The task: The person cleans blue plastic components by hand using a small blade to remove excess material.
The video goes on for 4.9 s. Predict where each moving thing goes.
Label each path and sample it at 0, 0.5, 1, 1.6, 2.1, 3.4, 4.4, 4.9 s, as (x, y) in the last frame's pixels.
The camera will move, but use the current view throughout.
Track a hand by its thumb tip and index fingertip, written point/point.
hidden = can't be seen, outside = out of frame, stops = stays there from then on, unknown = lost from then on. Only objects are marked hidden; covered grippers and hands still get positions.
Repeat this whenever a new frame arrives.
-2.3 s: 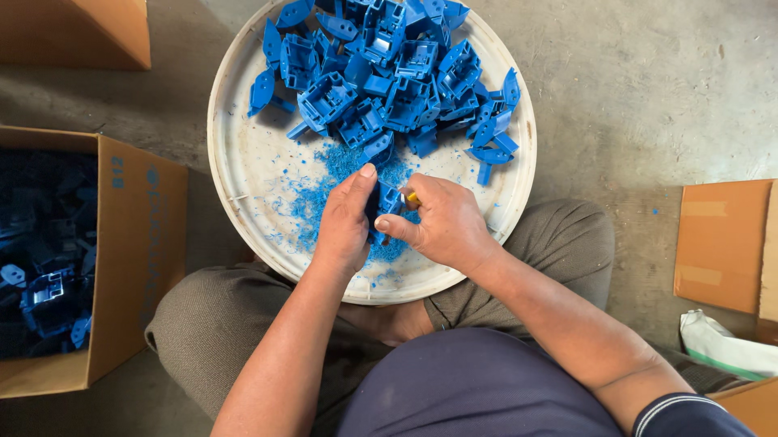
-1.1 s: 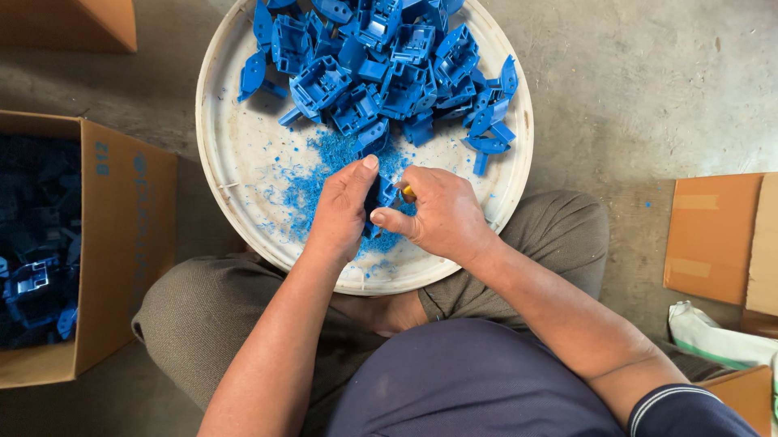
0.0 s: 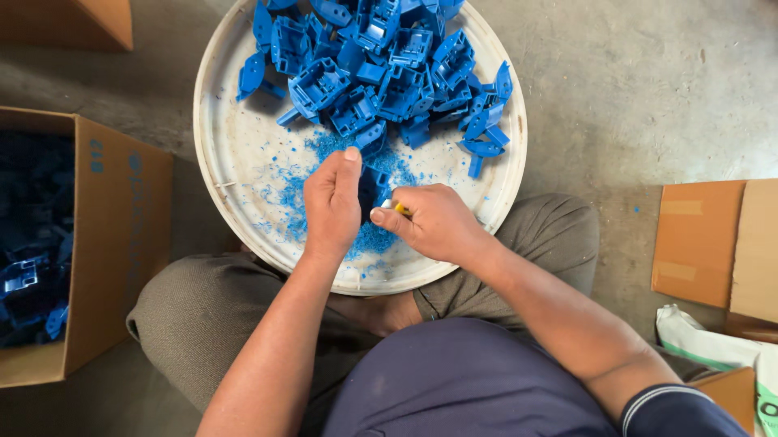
yellow utility knife: (401, 209) (399, 186) (398, 195) (400, 191) (400, 196) (394, 186) (393, 189) (391, 199)
left hand: (350, 154)/(352, 188) (351, 155)/(355, 184) (348, 154)/(352, 183) (359, 181)/(356, 177) (361, 177)/(355, 173) (362, 156)/(363, 178) stops
right hand: (372, 220)/(406, 218) (369, 209)/(404, 193) (369, 209)/(396, 201) (367, 211)/(400, 200) (369, 205)/(405, 206) (360, 244)/(395, 186) (358, 236)/(399, 193) (358, 232)/(398, 201)

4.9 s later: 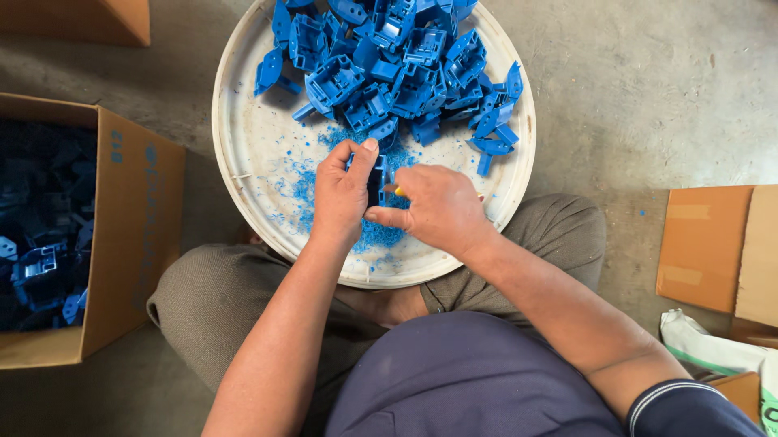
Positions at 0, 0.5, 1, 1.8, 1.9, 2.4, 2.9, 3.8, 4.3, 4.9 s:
blue plastic housing: (378, 182) (378, 184) (379, 184) (380, 182) (378, 179) (367, 172) (368, 169) stops
yellow utility knife: (401, 191) (402, 181) (403, 183) (402, 205) (404, 207) (404, 186) (404, 193) (412, 185) (417, 181) (406, 180)
left hand: (371, 143)/(369, 169) (372, 142)/(372, 168) (372, 141)/(372, 167) (367, 141)/(367, 169) (360, 140)/(361, 166) (337, 142)/(346, 153) (338, 140)/(348, 151) (365, 143)/(365, 157) (352, 129)/(353, 155) (355, 130)/(357, 155)
right hand: (369, 221)/(408, 194) (368, 233)/(407, 184) (367, 228)/(403, 185) (367, 225)/(408, 210) (369, 223)/(412, 216) (373, 198)/(406, 195) (376, 196)/(404, 205) (394, 173)/(411, 174) (383, 211)/(403, 180) (374, 209)/(399, 181)

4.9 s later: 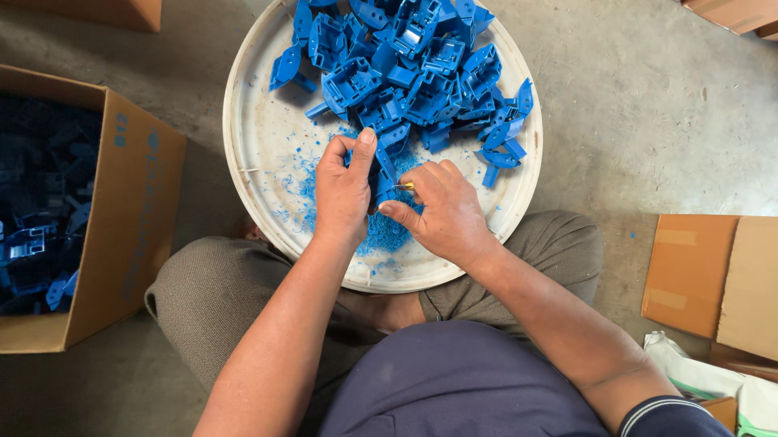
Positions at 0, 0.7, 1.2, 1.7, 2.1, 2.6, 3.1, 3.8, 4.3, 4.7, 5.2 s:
blue plastic housing: (381, 174) (381, 177) (378, 178) (379, 176) (379, 177) (375, 177) (382, 194) (378, 202) (369, 203) (368, 207) (380, 195)
yellow utility knife: (412, 187) (405, 187) (406, 186) (406, 183) (402, 188) (413, 185) (428, 192) (425, 216) (412, 222) (400, 216) (413, 225)
left hand: (366, 133)/(364, 159) (371, 135)/(365, 163) (361, 131)/(360, 163) (362, 133)/(360, 163) (366, 133)/(359, 163) (361, 135)/(356, 163) (380, 148)/(367, 172) (371, 156)/(366, 173) (365, 158)/(360, 179) (371, 164)/(364, 187) (353, 184)/(362, 186)
right hand: (379, 214)/(405, 188) (378, 211)/(399, 182) (375, 206)/(397, 184) (376, 208)/(400, 185) (376, 210)/(399, 188) (379, 215)/(402, 185) (375, 231)/(410, 208) (369, 245)/(401, 226) (386, 225)/(386, 207) (385, 222)/(389, 211) (393, 204)/(399, 199)

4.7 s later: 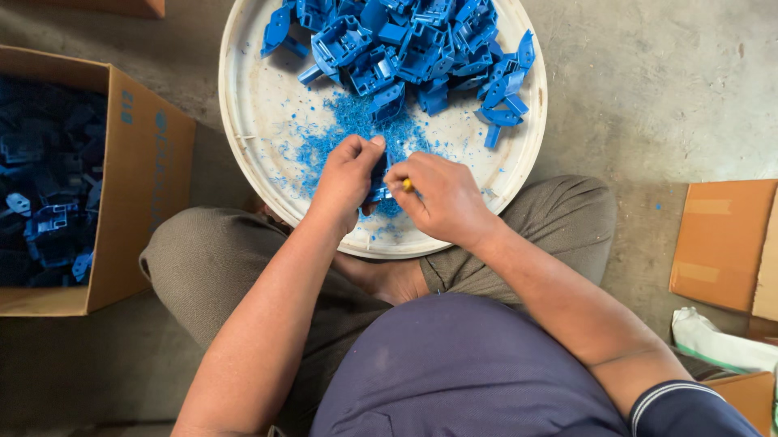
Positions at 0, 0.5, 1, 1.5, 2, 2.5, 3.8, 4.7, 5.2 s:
blue plastic housing: (378, 180) (389, 166) (358, 157) (376, 162) (374, 160) (374, 159) (387, 153) (380, 156) (382, 161)
yellow utility knife: (407, 185) (424, 196) (447, 249) (409, 189) (409, 186) (406, 184) (412, 193) (414, 187) (405, 201)
left hand: (380, 136)/(374, 160) (360, 155)/(371, 159) (332, 117)/(342, 134) (368, 129)/(360, 139) (363, 128)/(353, 138) (363, 128)/(353, 140) (380, 122)/(375, 129) (375, 131)/(368, 140) (375, 138)/(368, 144)
right hand: (392, 191)/(396, 180) (402, 174)/(409, 170) (439, 233)/(416, 221) (416, 204)/(406, 194) (414, 204)/(409, 198) (413, 203)/(409, 191) (421, 213)/(412, 186) (425, 201)/(412, 178) (414, 212)/(397, 188)

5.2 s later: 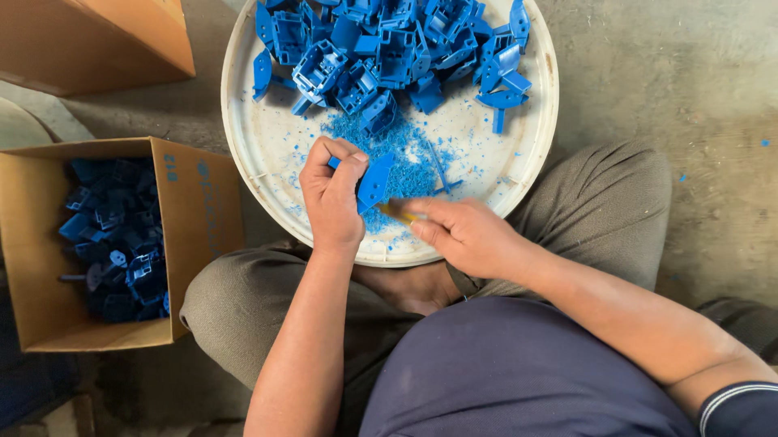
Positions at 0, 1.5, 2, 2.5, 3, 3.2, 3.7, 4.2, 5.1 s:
blue plastic housing: (371, 181) (371, 183) (372, 185) (398, 192) (387, 212) (382, 218) (392, 226) (389, 223) (393, 216)
yellow utility knife: (405, 215) (406, 200) (412, 202) (424, 158) (446, 170) (446, 213) (420, 233) (415, 232) (420, 213)
left hand: (359, 159)/(352, 168) (357, 159)/(353, 171) (357, 162)/(351, 173) (377, 184)/(381, 170) (415, 240)/(392, 191) (416, 252)/(393, 200) (416, 257)/(407, 215) (422, 249)/(404, 210) (434, 224)/(397, 196)
right hand: (415, 225)/(395, 203) (423, 219)/(402, 193) (422, 221)/(406, 194) (417, 189)/(425, 183) (453, 190)/(439, 174) (448, 223)/(433, 203) (427, 244)/(423, 228) (431, 240)/(421, 221) (439, 224)/(422, 203)

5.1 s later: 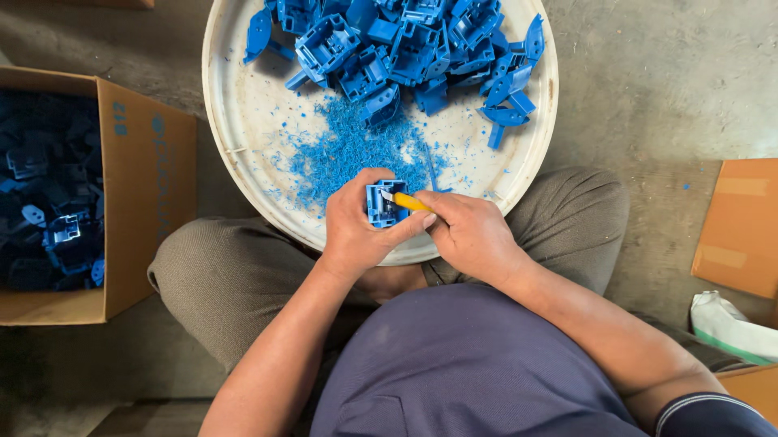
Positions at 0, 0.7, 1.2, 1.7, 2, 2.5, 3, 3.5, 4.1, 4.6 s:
yellow utility knife: (412, 203) (414, 209) (421, 203) (429, 213) (428, 212) (427, 213) (423, 211) (425, 206) (421, 212) (420, 206)
left hand: (428, 216)/(393, 183) (430, 229)/(404, 188) (437, 219)/(398, 181) (426, 234)/(402, 188) (427, 236)/(404, 189) (428, 235)/(405, 191) (428, 228)/(405, 188) (421, 219)/(398, 184) (418, 223)/(399, 185) (425, 217)/(399, 185)
right hand: (430, 216)/(416, 194) (426, 222)/(420, 203) (435, 216)/(421, 193) (430, 223)/(427, 207) (429, 224)/(429, 207) (429, 225)/(428, 205) (430, 222)/(424, 205) (429, 216)/(422, 202) (425, 222)/(420, 207) (425, 215)/(418, 199)

